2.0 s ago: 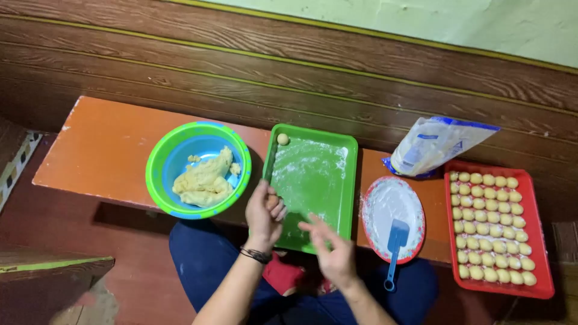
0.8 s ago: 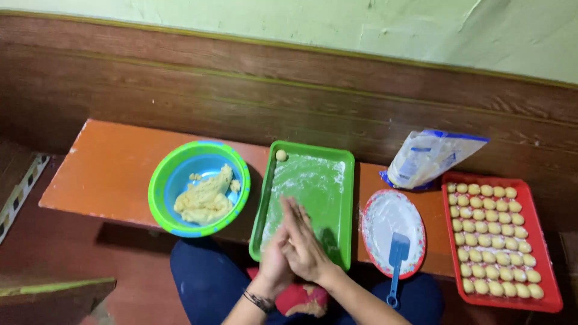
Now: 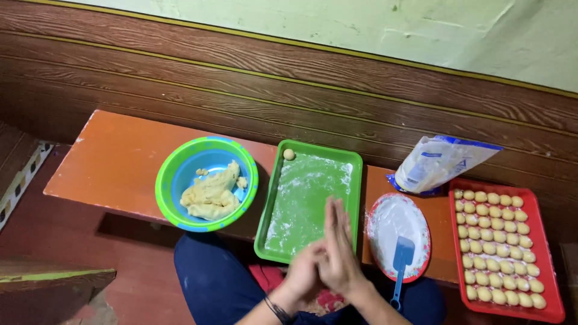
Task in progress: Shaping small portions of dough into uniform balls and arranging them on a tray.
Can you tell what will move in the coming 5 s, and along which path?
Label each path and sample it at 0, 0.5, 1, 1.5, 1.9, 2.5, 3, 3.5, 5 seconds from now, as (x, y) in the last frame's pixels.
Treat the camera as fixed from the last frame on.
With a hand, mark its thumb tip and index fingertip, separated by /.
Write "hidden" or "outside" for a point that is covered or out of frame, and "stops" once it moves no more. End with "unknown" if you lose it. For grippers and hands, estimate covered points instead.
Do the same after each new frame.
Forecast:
left hand: (320, 242)/(331, 234) (308, 229)/(332, 222) (299, 223)/(333, 221) (312, 232)/(332, 220) (316, 233)/(336, 230) (314, 222)/(336, 215) (289, 218)/(333, 209) (316, 237)/(342, 238) (310, 236)/(337, 244)
right hand: (312, 256)/(319, 212) (302, 246)/(306, 209) (298, 252)/(298, 214) (294, 258)/(302, 214) (314, 250)/(316, 210) (302, 246)/(307, 206) (293, 261)/(292, 220) (311, 234)/(315, 201) (293, 246)/(301, 207)

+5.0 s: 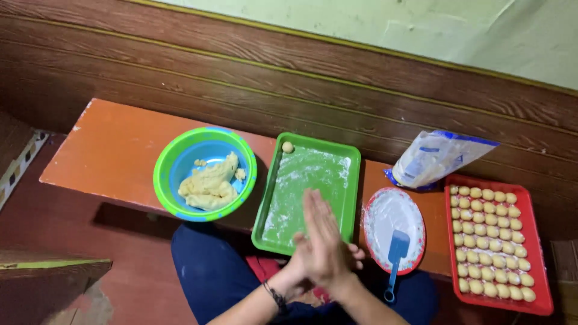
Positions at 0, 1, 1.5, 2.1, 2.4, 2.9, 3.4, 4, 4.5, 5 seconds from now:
left hand: (311, 235)/(337, 244) (302, 215)/(330, 213) (301, 215)/(341, 225) (289, 226)/(320, 223) (305, 225)/(328, 219) (318, 227)/(326, 211) (319, 239)/(334, 242) (301, 205)/(335, 210) (319, 210)/(331, 199) (321, 230)/(345, 232)
right hand: (296, 244)/(304, 205) (289, 257)/(286, 220) (292, 260)/(292, 219) (287, 258)/(287, 221) (290, 259)/(292, 219) (298, 260)/(296, 223) (306, 248)/(313, 211) (293, 249)/(297, 208) (389, 203)/(386, 184) (307, 235)/(309, 199)

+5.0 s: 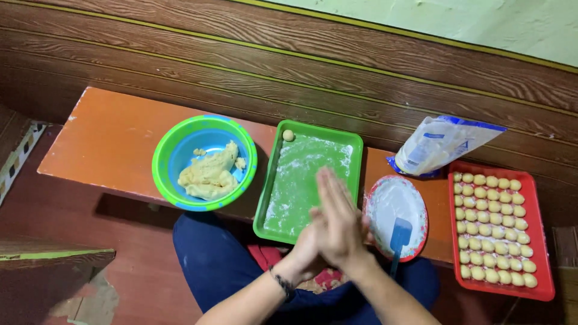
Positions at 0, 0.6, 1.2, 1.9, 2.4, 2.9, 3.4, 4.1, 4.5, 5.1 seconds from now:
small round dough ball: (316, 211) (313, 209) (306, 214) (308, 140) (305, 140) (306, 139) (300, 140) stops
small piece of dough: hidden hidden hidden hidden hidden hidden hidden (223, 161) (231, 166) (240, 166)
oblong lump of dough: (209, 190) (209, 190) (209, 190) (209, 190) (209, 190) (209, 190) (221, 182) hidden hidden hidden
left hand: (322, 216)/(347, 217) (311, 193)/(324, 190) (295, 194)/(315, 185) (302, 231)/(309, 224) (304, 228)/(311, 227) (293, 223)/(302, 220) (202, 176)/(200, 158) (235, 175)/(221, 153) (244, 173)/(236, 158) (236, 169)/(235, 172)
right hand: (308, 221)/(309, 185) (365, 182)/(366, 166) (301, 226)/(310, 201) (306, 145)/(307, 135) (301, 145)/(304, 133) (304, 146)/(309, 130) (229, 176)/(238, 174) (218, 169)/(225, 157) (232, 175)/(220, 156) (236, 173)/(229, 164)

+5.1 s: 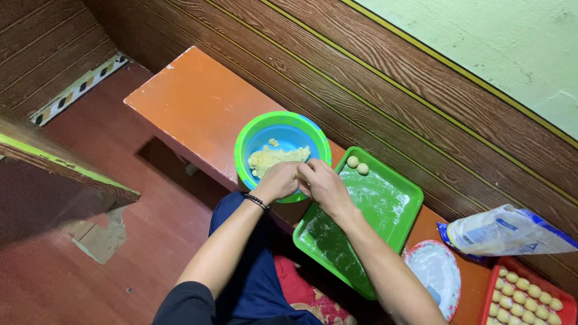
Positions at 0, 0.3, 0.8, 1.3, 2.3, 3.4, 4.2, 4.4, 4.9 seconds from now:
small piece of dough: (308, 175) (312, 177) (348, 201) (334, 223) hidden hidden (360, 265) (354, 250) (352, 243)
oblong lump of dough: hidden hidden (299, 184) (281, 197) stops
left hand: (301, 176)/(298, 178) (298, 172)/(301, 172) (309, 197)/(315, 174) (324, 218)/(326, 212) (344, 249)/(352, 248) (362, 243)/(412, 265) (361, 251)/(360, 256) (348, 251)/(348, 240) (347, 303)/(346, 289)
right hand: (302, 180)/(301, 170) (309, 184)/(315, 175) (343, 211)/(351, 194) (324, 226)/(334, 213) (409, 267)/(394, 272) (355, 302)/(371, 251) (352, 268)/(359, 258) (354, 249)/(361, 245) (350, 226)/(345, 240)

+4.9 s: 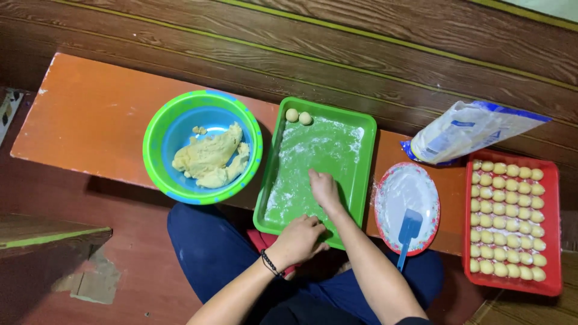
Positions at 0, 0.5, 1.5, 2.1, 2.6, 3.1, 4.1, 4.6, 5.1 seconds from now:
small piece of dough: (315, 187) (312, 181) (325, 175) (323, 179) (320, 170) (324, 172) (324, 174) (324, 175) (316, 171)
left hand: (325, 246)/(322, 233) (322, 245)/(319, 231) (317, 190)/(322, 174) (320, 181)/(315, 176) (315, 189)/(317, 171) (316, 174)/(311, 171) (310, 192)/(318, 169) (309, 184)/(315, 170) (318, 185)/(311, 181)
right hand: (311, 170)/(312, 185) (314, 160)/(315, 178) (330, 191)/(327, 173) (326, 185)/(328, 178) (325, 194)/(325, 171) (333, 180)/(327, 169) (318, 193)/(319, 169) (331, 184)/(330, 158) (318, 196)/(319, 182)

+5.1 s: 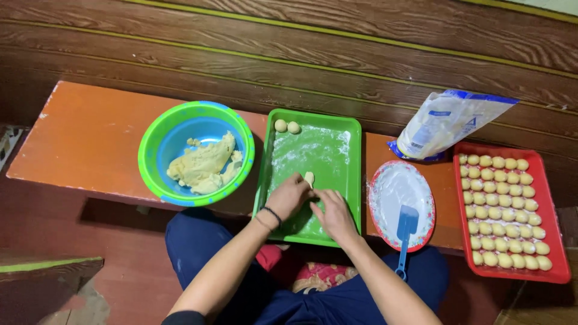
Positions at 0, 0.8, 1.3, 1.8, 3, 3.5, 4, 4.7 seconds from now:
small piece of dough: (309, 180) (306, 180) (307, 174) (308, 177) (308, 166) (311, 165) (319, 179) hidden
left hand: (312, 192)/(305, 189) (302, 191)/(299, 189) (303, 190)/(300, 186) (304, 178)/(302, 179) (304, 172)/(301, 169) (308, 168)/(304, 168) (318, 179)/(324, 190) (312, 193)/(308, 177)
right hand: (313, 204)/(313, 191) (312, 191)/(309, 185) (311, 189)/(307, 181) (312, 184)/(313, 176) (309, 175)/(309, 162) (314, 170)/(317, 162) (321, 187)/(322, 170) (312, 181)/(312, 177)

